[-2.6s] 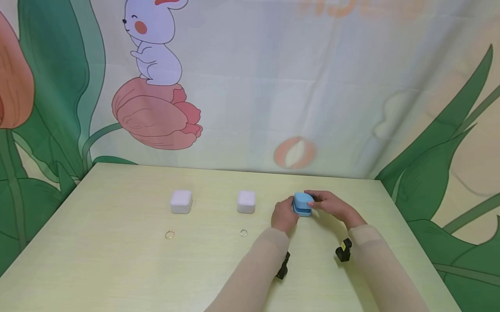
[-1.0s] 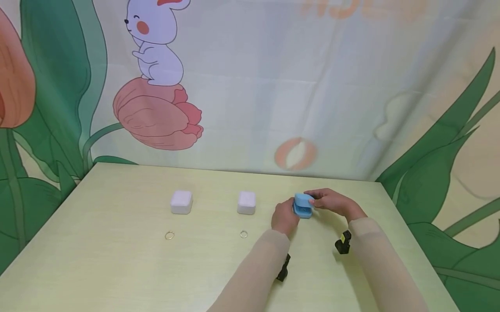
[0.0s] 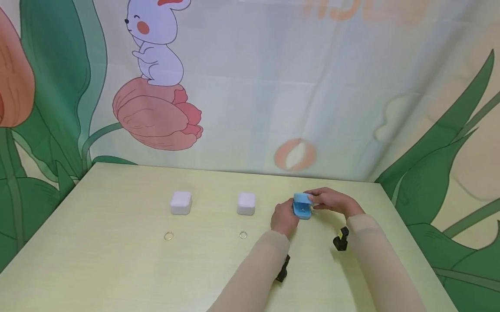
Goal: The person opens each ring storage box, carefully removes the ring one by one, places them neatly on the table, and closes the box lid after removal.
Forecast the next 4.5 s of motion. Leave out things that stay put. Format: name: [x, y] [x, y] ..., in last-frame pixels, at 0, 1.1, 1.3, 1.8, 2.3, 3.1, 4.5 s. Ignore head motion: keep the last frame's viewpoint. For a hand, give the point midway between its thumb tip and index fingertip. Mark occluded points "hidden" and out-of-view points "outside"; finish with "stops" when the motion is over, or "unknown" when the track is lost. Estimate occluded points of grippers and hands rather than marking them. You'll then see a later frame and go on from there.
right hand: [295, 191] [295, 189] [295, 189] [295, 188] [293, 188] [296, 188] [305, 193]

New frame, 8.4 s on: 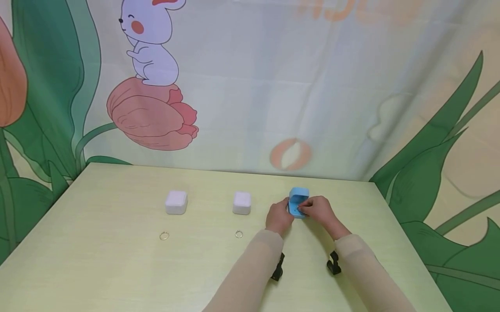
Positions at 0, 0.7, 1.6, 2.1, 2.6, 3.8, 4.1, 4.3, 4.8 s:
silver ring: [298, 209] [299, 208] [299, 207] [301, 206] [303, 206] [305, 214] [305, 218] [305, 220] [303, 231]
right hand: [289, 202] [290, 202] [290, 201] [292, 199] [294, 199] [296, 208] [296, 212] [295, 215] [293, 222]

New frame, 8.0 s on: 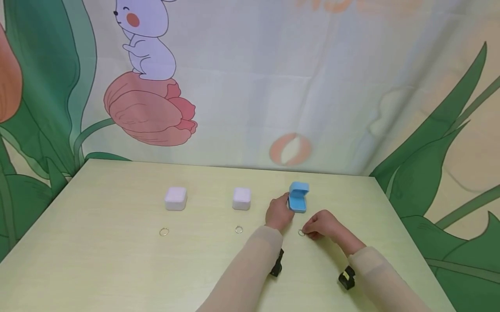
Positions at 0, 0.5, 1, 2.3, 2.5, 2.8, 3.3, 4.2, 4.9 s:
right hand: [292, 223] [292, 221] [292, 219] [302, 175] [300, 175] [293, 178] [292, 182] [291, 187] [290, 190]

